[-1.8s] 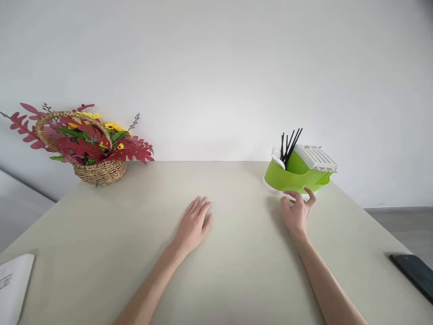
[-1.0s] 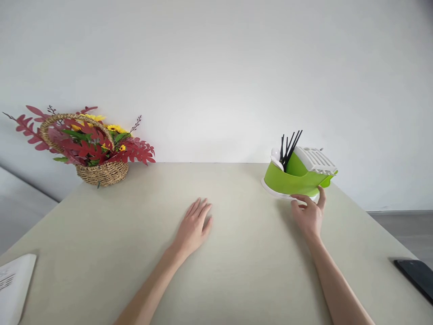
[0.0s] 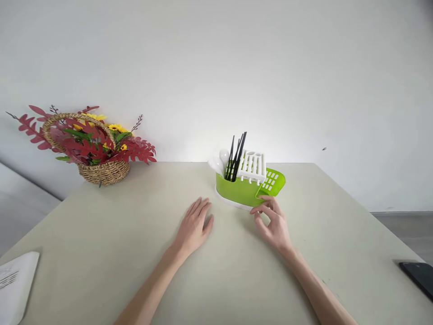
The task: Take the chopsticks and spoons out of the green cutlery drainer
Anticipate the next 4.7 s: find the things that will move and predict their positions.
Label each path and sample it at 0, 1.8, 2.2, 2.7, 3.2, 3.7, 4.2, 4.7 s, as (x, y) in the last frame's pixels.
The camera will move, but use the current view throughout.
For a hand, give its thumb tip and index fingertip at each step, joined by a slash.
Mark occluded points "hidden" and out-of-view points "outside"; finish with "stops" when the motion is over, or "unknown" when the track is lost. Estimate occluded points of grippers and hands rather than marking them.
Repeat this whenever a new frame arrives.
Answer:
green cutlery drainer: (248, 185) (228, 197) stops
bunch of black chopsticks: (235, 159) (235, 159) (208, 170) (210, 170) (166, 141) (130, 233) (109, 266) (111, 274)
left hand: (211, 217)/(213, 205) (224, 143)/(206, 135) (228, 150)/(221, 155) (217, 131)/(218, 149) (99, 96)/(126, 108) (141, 180)/(138, 182) (149, 197)/(146, 205) (148, 203)/(148, 209)

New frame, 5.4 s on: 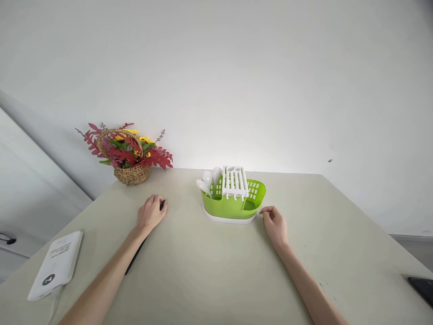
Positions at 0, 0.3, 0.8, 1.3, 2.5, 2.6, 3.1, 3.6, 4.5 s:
bunch of white spoons: (208, 182) (208, 182) (208, 182) (216, 172) (219, 175) (220, 174) (220, 174) (208, 168) (165, 212)
left hand: (165, 202)/(163, 203) (164, 200)/(162, 200) (204, 181)/(195, 169) (219, 177)/(214, 165) (218, 179)/(216, 178) (218, 179)/(217, 178) (222, 177)/(219, 177) (210, 154)/(205, 154) (185, 192)/(177, 192)

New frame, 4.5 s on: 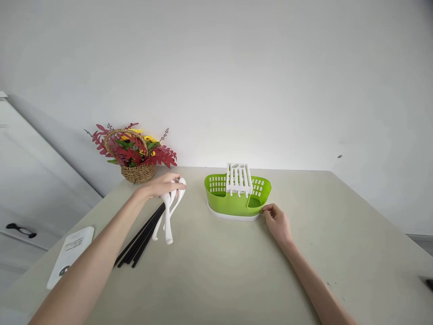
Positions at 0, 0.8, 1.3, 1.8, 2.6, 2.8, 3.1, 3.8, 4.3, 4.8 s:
green cutlery drainer: (237, 195) (237, 195) (237, 195) (237, 195) (237, 195) (237, 195) (237, 195) (208, 176) (185, 175) (182, 175)
bunch of white spoons: (169, 209) (170, 231) (175, 239) (175, 243) (180, 253) (184, 240) stops
left hand: (188, 189)/(181, 189) (182, 212)/(182, 211) (189, 217)/(188, 215) (191, 213)/(188, 215) (196, 212)/(191, 208) (202, 198)/(194, 197) (240, 182)/(241, 175) (212, 169)/(218, 156) (186, 167)/(190, 155) (217, 198)/(218, 186)

